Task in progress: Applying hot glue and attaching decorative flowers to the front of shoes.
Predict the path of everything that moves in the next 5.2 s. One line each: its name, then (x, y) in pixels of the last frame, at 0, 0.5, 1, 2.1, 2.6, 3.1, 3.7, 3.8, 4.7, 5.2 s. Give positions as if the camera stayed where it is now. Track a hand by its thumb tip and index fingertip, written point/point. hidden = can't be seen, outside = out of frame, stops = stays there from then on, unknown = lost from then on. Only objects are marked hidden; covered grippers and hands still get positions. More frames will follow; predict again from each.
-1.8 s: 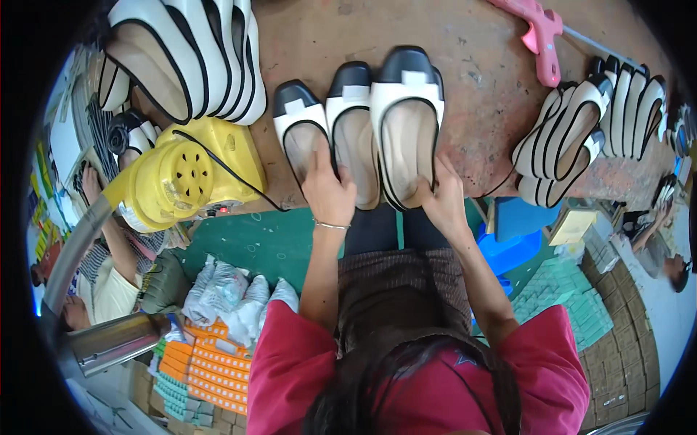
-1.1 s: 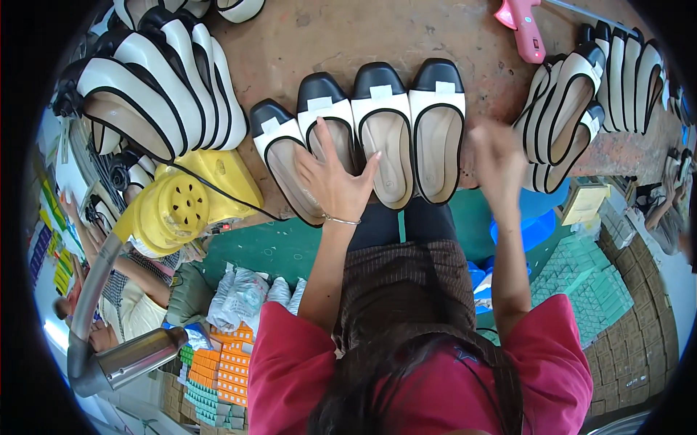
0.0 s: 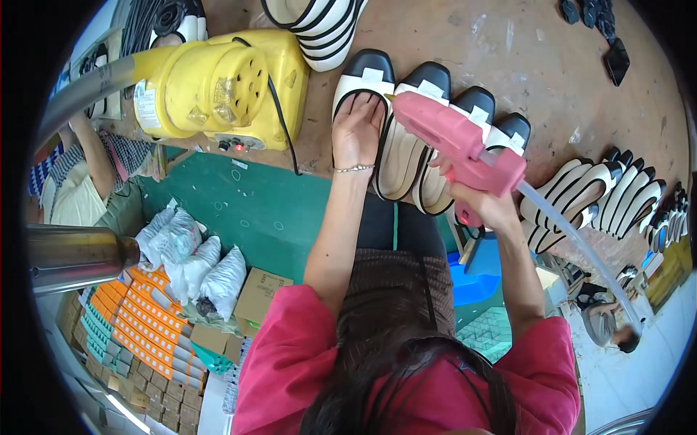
pink hot glue gun: (463, 147) (421, 123) (431, 123) (478, 153) (498, 165) (516, 178) (510, 179) (521, 182) (535, 200) (538, 202)
white flat shoe with black toe: (359, 103) (358, 102) (362, 101) (360, 118) stops
white flat shoe with black toe: (405, 136) (405, 136) (405, 136) (414, 113) (409, 114) (414, 127) stops
white flat shoe with black toe: (446, 163) (446, 163) (446, 163) (446, 163) (446, 163) (457, 133) (459, 131) (458, 132) (457, 149) (457, 149)
left hand: (365, 106)/(361, 89) (374, 110)/(372, 84) (376, 109)/(371, 83) (422, 120)/(426, 102) (412, 124)/(415, 103) (462, 147)/(464, 128) (462, 139)/(469, 123) (459, 139)/(466, 123) (500, 161)/(506, 148) (498, 162)/(504, 145)
right hand: (448, 185)/(442, 169) (422, 153)/(428, 149) (434, 155)/(442, 155) (458, 180)/(465, 180) (471, 196)/(473, 194) (482, 195)/(488, 198) (483, 200)/(488, 199) (491, 203)/(495, 203) (505, 216)/(508, 214) (508, 220)/(511, 217)

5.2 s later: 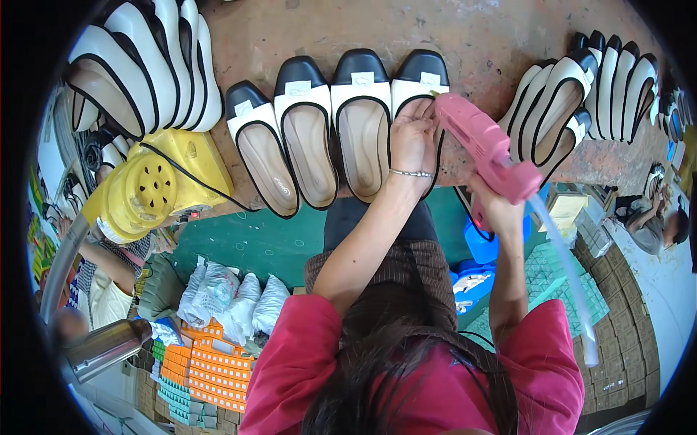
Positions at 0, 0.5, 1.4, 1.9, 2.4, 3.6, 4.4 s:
pink hot glue gun: (486, 147) (507, 7) stops
white flat shoe with black toe: (261, 149) (261, 149) (261, 149) (261, 149) (261, 127) (251, 150) (251, 150)
white flat shoe with black toe: (417, 109) (424, 117) (368, 128) stops
black decorative flower: hidden hidden (290, 95) (256, 137) (238, 100) (241, 109) (241, 109)
black decorative flower: hidden hidden hidden hidden hidden outside (310, 116)
left hand: (432, 117)/(433, 94) (431, 151)/(432, 118) (272, 107)/(295, 90) (260, 162)/(274, 140) (264, 118)/(272, 110) (253, 157)/(252, 137) (282, 148)/(299, 125)
right hand: (468, 178)/(473, 172) (514, 22)/(509, 20) (320, 83)/(320, 51) (280, 135)/(269, 121) (260, 105)/(254, 97) (353, 4)/outside (321, 123)/(317, 109)

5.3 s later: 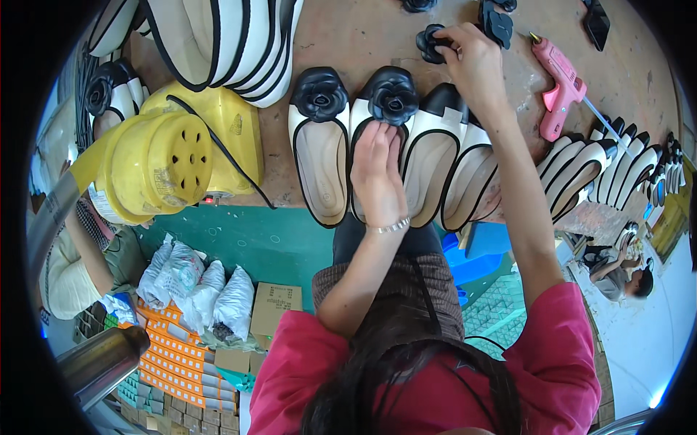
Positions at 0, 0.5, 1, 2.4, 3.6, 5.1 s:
white flat shoe with black toe: (320, 149) (320, 149) (320, 149) (342, 152) (377, 149) (465, 78)
white flat shoe with black toe: (379, 130) (373, 148) (373, 148) (373, 148) hidden (420, 42)
white flat shoe with black toe: (432, 156) (422, 144) (424, 147) (412, 150) (442, 152) (396, 17)
white flat shoe with black toe: (468, 177) (468, 177) (468, 177) (470, 167) (498, 186) outside
black decorative flower: (320, 97) (320, 97) (320, 97) (329, 96) (390, 86) hidden
black decorative flower: (435, 43) (447, 116) (438, 115) (426, 104) (490, 86) hidden
black decorative flower: (479, 44) (479, 44) (479, 44) (486, 126) (563, 151) hidden
left hand: (380, 135)/(387, 127) (433, 143)/(434, 139) (426, 131)/(433, 132) (337, 186)/(311, 167) (346, 187)/(337, 155) (349, 69)/(284, 51)
right hand: (445, 45)/(440, 31) (458, 126)/(465, 118) (490, 74)/(490, 63) (461, 191)/(468, 190) (462, 221)/(468, 199) (541, 223)/(550, 222)

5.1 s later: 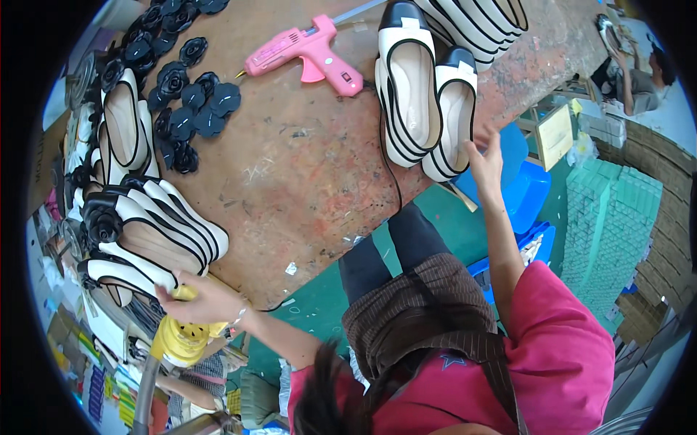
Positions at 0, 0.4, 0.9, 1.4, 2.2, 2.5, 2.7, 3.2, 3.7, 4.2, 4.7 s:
pink hot glue gun: (305, 52) (305, 52) (305, 52) (305, 52) (305, 52) (305, 52) (305, 52) (305, 52) (305, 52) (305, 52) (346, 98)
white flat shoe with black toe: (194, 221) (129, 282) (177, 249) (166, 238) (178, 217) (177, 207) (200, 203) (206, 219) stops
white flat shoe with black toe: (180, 223) (143, 261) (174, 222) (167, 214) (166, 228) (165, 217) (190, 216) (190, 227) stops
white flat shoe with black toe: (166, 228) (154, 241) (180, 190) (183, 184) (168, 229) (164, 217) (185, 217) (171, 236) stops
white flat shoe with black toe: (150, 239) (167, 212) (195, 155) (197, 154) (162, 260) (160, 247) (163, 239) (153, 256) stops
black decorative flower: (102, 223) (120, 163) (182, 95) (180, 90) (121, 265) (115, 242) (111, 232) (103, 251) stops
white flat shoe with black toe: (411, 82) (394, 79) (395, 94) (395, 94) (395, 94) (395, 94) (395, 94) (395, 94) (339, 174) (276, 225) (279, 218)
white flat shoe with black toe: (392, 109) (392, 109) (392, 109) (392, 109) (392, 109) (392, 109) (392, 109) (392, 109) (330, 158) (287, 198) (292, 192)
white flat shoe with black toe: (432, 158) (420, 142) (434, 173) (434, 173) (434, 173) (434, 173) (434, 173) (448, 163) (403, 165) (324, 206) (324, 206)
white flat shoe with black toe: (453, 117) (444, 116) (447, 124) (447, 124) (447, 124) (447, 124) (447, 124) (466, 111) (431, 152) (339, 185) (339, 185)
left hand: (176, 267)/(160, 283) (386, 120)/(365, 104) (219, 225)/(194, 256) (196, 203)/(176, 231) (208, 257)/(209, 236) (199, 252)/(202, 237) (188, 253)/(179, 244) (259, 218)/(218, 225) (360, 230)/(349, 215) (293, 253)/(280, 238) (296, 243)/(284, 231)
right hand: (468, 140)/(484, 124) (452, 146)/(447, 134) (469, 134)/(470, 98) (227, 175)/(209, 158) (218, 258)/(189, 232) (189, 252)/(181, 219) (215, 252)/(204, 218) (460, 133)/(467, 117) (455, 179)/(447, 158) (364, 122)/(374, 105) (377, 138)/(389, 106)

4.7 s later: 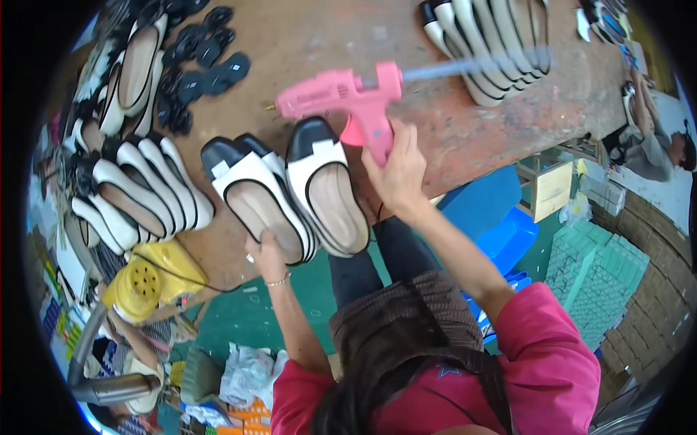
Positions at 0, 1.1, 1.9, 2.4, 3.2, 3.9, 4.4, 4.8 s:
pink hot glue gun: (351, 100) (502, 137) (502, 137) (502, 137) (502, 137) (506, 133) (430, 161) (279, 208)
white flat shoe with black toe: (257, 201) (281, 178) (269, 195) (255, 233) (252, 218) (255, 222) (250, 221) (246, 210)
white flat shoe with black toe: (278, 179) (308, 153) (296, 172) (290, 194) (280, 182) (274, 181) (281, 190) (266, 182)
white flat shoe with black toe: (371, 151) (371, 151) (371, 151) (371, 151) (324, 176) (320, 174) (303, 161) (303, 161)
white flat shoe with black toe: (305, 201) (305, 201) (362, 192) (361, 155) stops
white flat shoe with black toe: (329, 188) (329, 188) (371, 155) (418, 151) (411, 125) stops
left hand: (267, 230)/(260, 216) (285, 208)/(283, 212) (271, 225)/(274, 218) (254, 259)/(255, 258) (343, 227)/(305, 199) (308, 190)/(296, 191) (322, 233)/(309, 237) (258, 206)/(244, 192)
right hand: (371, 148)/(391, 119) (408, 191)/(413, 177) (408, 188)/(405, 176) (441, 174)/(439, 164) (399, 151)/(396, 129) (510, 152)/(511, 153) (431, 220)/(420, 182) (297, 234)/(291, 222)

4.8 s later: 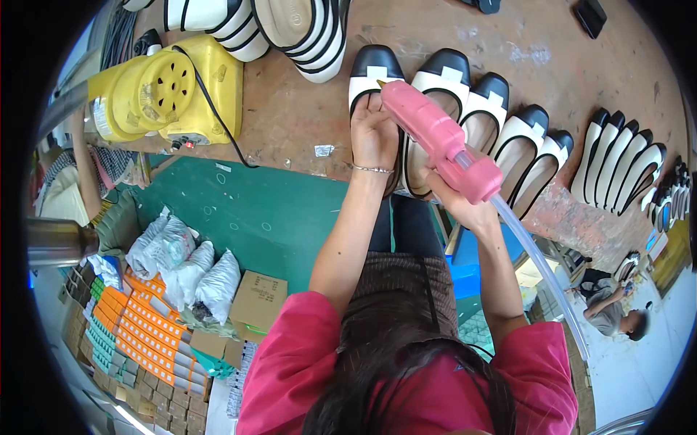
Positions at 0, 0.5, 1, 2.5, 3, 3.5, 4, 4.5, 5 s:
pink hot glue gun: (441, 141) (441, 133) (458, 142) (538, 175) (524, 164) (530, 168) (549, 191) (550, 188) (585, 215)
white flat shoe with black toe: (374, 103) (376, 99) (373, 98) (372, 119) stops
white flat shoe with black toe: (482, 114) (482, 114) (482, 114) (482, 114) (474, 122) (474, 122) (473, 135) stops
left hand: (386, 110)/(379, 85) (395, 113)/(387, 84) (389, 121)/(384, 89) (452, 147)/(446, 120) (484, 136)/(479, 108) (484, 137)/(480, 107) (515, 169)/(517, 148) (517, 159)/(520, 138) (517, 172)/(520, 151)
right hand: (425, 174)/(428, 159) (426, 160)/(435, 159) (439, 174)/(444, 175) (510, 199)/(513, 192) (502, 182)/(508, 184) (509, 193)/(512, 194) (526, 207)/(530, 205) (528, 204)/(532, 206) (560, 227)/(563, 224)

